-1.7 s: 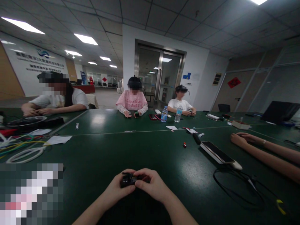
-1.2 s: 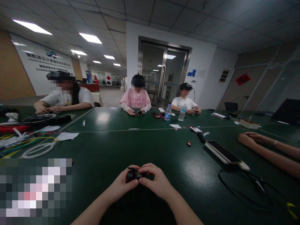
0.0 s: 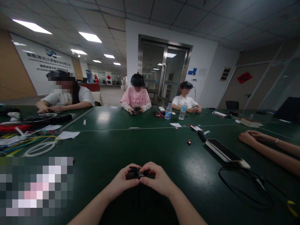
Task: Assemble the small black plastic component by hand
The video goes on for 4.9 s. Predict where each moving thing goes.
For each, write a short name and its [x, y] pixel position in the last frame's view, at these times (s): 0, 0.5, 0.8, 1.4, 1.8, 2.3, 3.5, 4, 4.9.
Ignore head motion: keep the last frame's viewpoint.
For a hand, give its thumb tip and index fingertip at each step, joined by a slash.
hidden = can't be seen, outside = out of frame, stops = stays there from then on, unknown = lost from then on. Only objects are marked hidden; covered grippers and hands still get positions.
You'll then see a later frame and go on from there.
small black plastic housing: [133, 173] [133, 172] [136, 170] [136, 171] [137, 171] [139, 170] [138, 168] [132, 174] [136, 167]
tiny dark gray insert: [140, 174] [141, 172] [145, 165] [150, 162] [151, 162] [148, 164] [142, 169] [136, 177] [140, 170]
left hand: [139, 181]/[142, 170] [139, 180]/[141, 166] [138, 179]/[140, 165] [139, 178]/[140, 166] [139, 179]/[140, 166] [140, 180]/[141, 167] [132, 163]/[141, 164] [129, 160]/[141, 164] [131, 162]/[142, 163]
right hand: [141, 181]/[139, 173] [140, 177]/[139, 171] [144, 169]/[143, 166] [152, 164]/[151, 159] [153, 163]/[151, 159] [150, 166]/[149, 161] [141, 176]/[140, 168] [138, 184]/[133, 175] [142, 174]/[140, 166]

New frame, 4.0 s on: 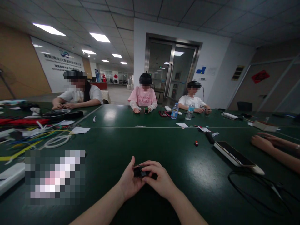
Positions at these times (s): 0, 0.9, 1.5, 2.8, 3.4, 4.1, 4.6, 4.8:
small black plastic housing: [140, 171] [143, 164] [144, 164] [143, 164] [144, 165] [144, 164] stops
tiny dark gray insert: [143, 174] [148, 167] [148, 168] [147, 168] [148, 168] [148, 167] [149, 166] [155, 161]
left hand: [137, 156]/[148, 162] [139, 158]/[149, 160] [139, 161]/[149, 162] [138, 162]/[148, 162] [138, 164]/[147, 162] [141, 163]/[148, 162] [140, 163]/[147, 160] [138, 162]/[147, 158]
right hand: [145, 180]/[141, 171] [150, 171]/[147, 163] [150, 173]/[148, 164] [149, 173]/[148, 166] [149, 173]/[148, 166] [151, 172]/[148, 164] [151, 170]/[149, 163] [155, 164]/[155, 158]

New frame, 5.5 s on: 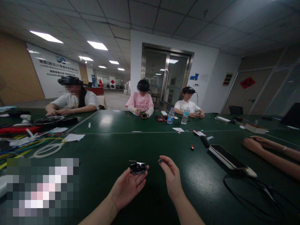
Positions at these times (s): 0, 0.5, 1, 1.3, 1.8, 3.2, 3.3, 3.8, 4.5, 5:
small black plastic housing: [138, 167] [139, 169] [141, 169] [139, 170] [140, 170] [140, 171] [140, 171] [144, 168] stops
tiny dark gray insert: [160, 161] [157, 162] [149, 168] [144, 173] [144, 173] [142, 173] [142, 173] [147, 168] stops
left hand: [133, 167]/[142, 164] [134, 168]/[143, 165] [135, 170]/[144, 167] [135, 170]/[143, 167] [135, 170]/[143, 168] [134, 167]/[144, 168] [134, 167]/[145, 168] [143, 175]/[144, 164] [141, 169]/[143, 163] [142, 170]/[144, 164]
right hand: [161, 162]/[160, 157] [159, 164]/[158, 159] [150, 173]/[149, 164] [146, 178]/[142, 170] [147, 179]/[142, 168] [147, 180]/[145, 167] [147, 179]/[145, 167] [151, 174]/[150, 161] [149, 175]/[149, 162] [149, 175]/[147, 163]

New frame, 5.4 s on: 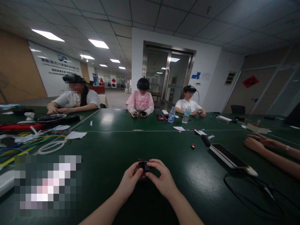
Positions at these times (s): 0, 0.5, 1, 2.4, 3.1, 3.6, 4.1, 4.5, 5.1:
tiny dark gray insert: [146, 167] [147, 168] [147, 169] [154, 164] [160, 159] [161, 159] [155, 163] [148, 169] [147, 170]
left hand: [145, 168]/[146, 163] [145, 171]/[143, 159] stops
right hand: [149, 174]/[146, 165] [149, 173]/[146, 166] [148, 174]/[146, 167] [154, 167]/[152, 161] [162, 160]/[160, 156] [162, 160]/[161, 156] [155, 165]/[156, 160] [149, 174]/[147, 168] [147, 176]/[145, 168]

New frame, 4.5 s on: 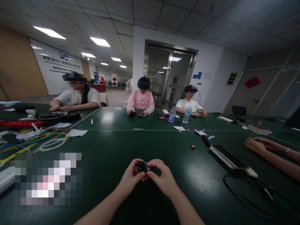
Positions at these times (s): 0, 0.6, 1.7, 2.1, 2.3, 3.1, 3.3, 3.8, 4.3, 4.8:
left hand: [146, 172]/[143, 163] [146, 172]/[144, 163] [146, 172]/[144, 161] [146, 172]/[144, 160] [146, 172]/[144, 160] [146, 173]/[144, 160] [146, 172]/[144, 161] [142, 166]/[144, 161] [145, 170]/[144, 161] [147, 171]/[145, 163]

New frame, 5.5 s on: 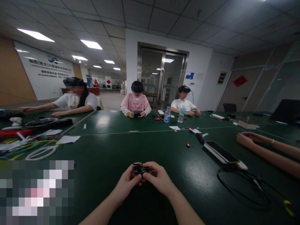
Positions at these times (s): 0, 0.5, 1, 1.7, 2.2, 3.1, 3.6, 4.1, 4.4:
tiny dark gray insert: [143, 171] [144, 171] [145, 170] [145, 170] [151, 160] [150, 162] [143, 171] stops
right hand: [144, 175]/[142, 167] [144, 176]/[142, 169] [145, 175]/[142, 169] [145, 175]/[142, 169] [151, 163]/[150, 159] [150, 165]/[149, 158] [144, 176]/[140, 168] [145, 175]/[142, 168] [146, 175]/[143, 167]

